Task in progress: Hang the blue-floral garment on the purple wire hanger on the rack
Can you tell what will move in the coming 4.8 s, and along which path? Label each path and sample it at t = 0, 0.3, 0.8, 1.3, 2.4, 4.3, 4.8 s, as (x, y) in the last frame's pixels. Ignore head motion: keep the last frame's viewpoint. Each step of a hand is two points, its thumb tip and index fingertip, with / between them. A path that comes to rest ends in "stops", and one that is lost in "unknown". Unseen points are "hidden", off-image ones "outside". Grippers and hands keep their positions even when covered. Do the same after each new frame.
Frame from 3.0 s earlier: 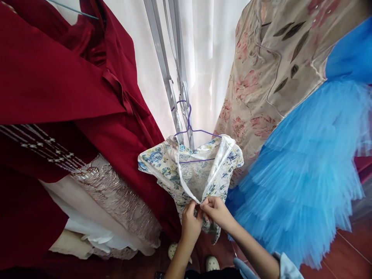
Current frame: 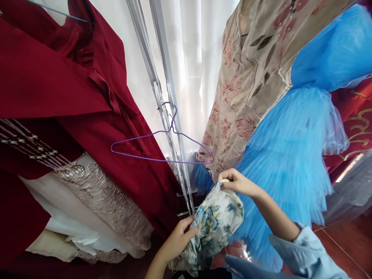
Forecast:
blue-floral white garment: (212, 225) (203, 194) (166, 181) (167, 174) (168, 172) (161, 203) (154, 198)
purple wire hanger: (167, 144) (167, 144) (167, 144) (157, 134) (160, 135) hidden hidden
left hand: (199, 229)/(202, 223) (175, 205)/(175, 211) (119, 174)/(128, 171) (117, 136)/(125, 135) (124, 136)/(133, 136) unknown
right hand: (220, 188)/(221, 190) (215, 143)/(214, 146) (195, 146)/(196, 150) (195, 147)/(197, 154) (196, 155)/(191, 159) (210, 235)/(202, 235) (182, 213)/(180, 209)

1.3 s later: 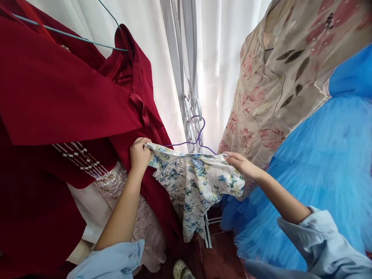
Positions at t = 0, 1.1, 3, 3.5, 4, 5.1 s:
blue-floral white garment: (195, 184) (193, 183) (191, 216) (181, 209) (183, 194) (198, 189)
purple wire hanger: (195, 147) (193, 148) hidden hidden (186, 152) (186, 152)
right hand: (223, 158)/(224, 164) (223, 166)/(216, 169) (248, 255)/(238, 255) (212, 228)/(207, 222) (199, 211)/(203, 222) (198, 153)/(197, 162)

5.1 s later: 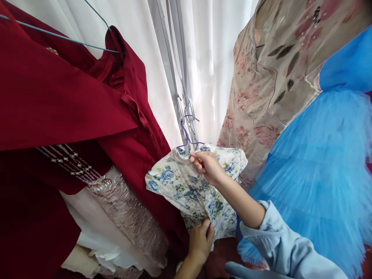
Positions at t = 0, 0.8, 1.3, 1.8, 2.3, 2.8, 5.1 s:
blue-floral white garment: (195, 190) (184, 175) (197, 201) (240, 265) (222, 219) (188, 193) (192, 198)
purple wire hanger: (188, 142) (188, 142) (188, 142) (188, 142) (188, 142) (188, 142) (202, 152)
left hand: (211, 226)/(212, 225) (138, 143)/(144, 149) (167, 185)/(171, 186) (229, 238)/(234, 227) (187, 223)/(184, 215) (131, 179)/(137, 179) (175, 225)/(191, 208)
right hand: (192, 153)/(191, 162) (194, 177)/(197, 190) (200, 195)/(198, 207) (241, 267)/(238, 266) (229, 154)/(226, 155) (221, 156)/(226, 151) (212, 220)/(213, 219)

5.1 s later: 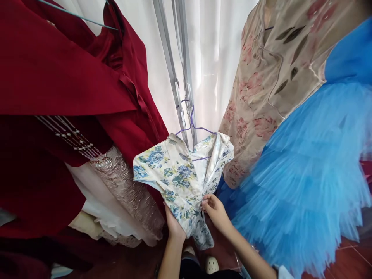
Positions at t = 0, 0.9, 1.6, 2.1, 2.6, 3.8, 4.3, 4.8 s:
blue-floral white garment: (185, 182) (191, 174) (187, 185) (186, 164) (198, 184) (205, 211) (197, 182) (187, 163)
purple wire hanger: (193, 136) (183, 137) (183, 137) (183, 137) (183, 137) (183, 137) (183, 137) (181, 127)
left hand: (167, 203)/(184, 191) (198, 212)/(199, 216) (184, 154)/(187, 146) (145, 127)/(147, 131) (166, 165)/(169, 161) (193, 204)/(196, 197) (165, 185)/(168, 183) (142, 144)/(143, 137)
right hand: (201, 202)/(202, 202) (196, 175)/(198, 182) (195, 150)/(196, 155) (196, 170)/(199, 175) (196, 181)/(193, 179) (204, 194)/(206, 194) (217, 140)/(217, 143) (217, 140)/(212, 140)

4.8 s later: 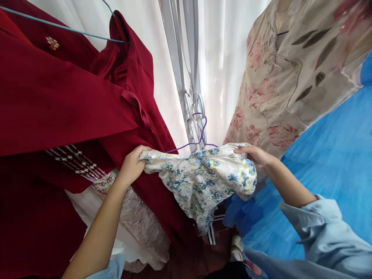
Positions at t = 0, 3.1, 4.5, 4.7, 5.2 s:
blue-floral white garment: (201, 180) (184, 209) (201, 201) (202, 199) (197, 176)
purple wire hanger: (201, 146) (190, 161) (194, 148) stops
left hand: (149, 160)/(151, 152) (172, 220)/(179, 204) (187, 186)/(187, 175) (191, 163)/(194, 166) (140, 150)/(147, 156)
right hand: (234, 153)/(227, 153) (209, 216)/(207, 226) (198, 165)/(194, 173) (199, 169)/(198, 178) (199, 186)/(203, 193)

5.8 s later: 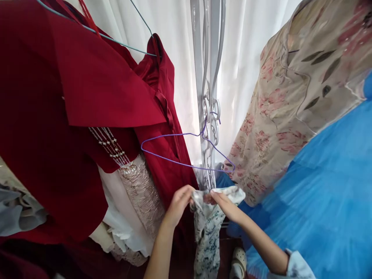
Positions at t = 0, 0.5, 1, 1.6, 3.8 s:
blue-floral white garment: (208, 221) (231, 265) (255, 185) (215, 182) (208, 195)
purple wire hanger: (193, 149) (193, 149) (193, 149) (193, 149) (211, 148)
left hand: (193, 190)/(194, 196) (226, 244)/(230, 238) (215, 213)/(216, 222) (156, 171)/(159, 168) (191, 213)/(198, 204)
right hand: (209, 194)/(208, 208) (240, 247)/(240, 244) (268, 138)/(269, 143) (244, 153)/(239, 155) (227, 219)/(223, 221)

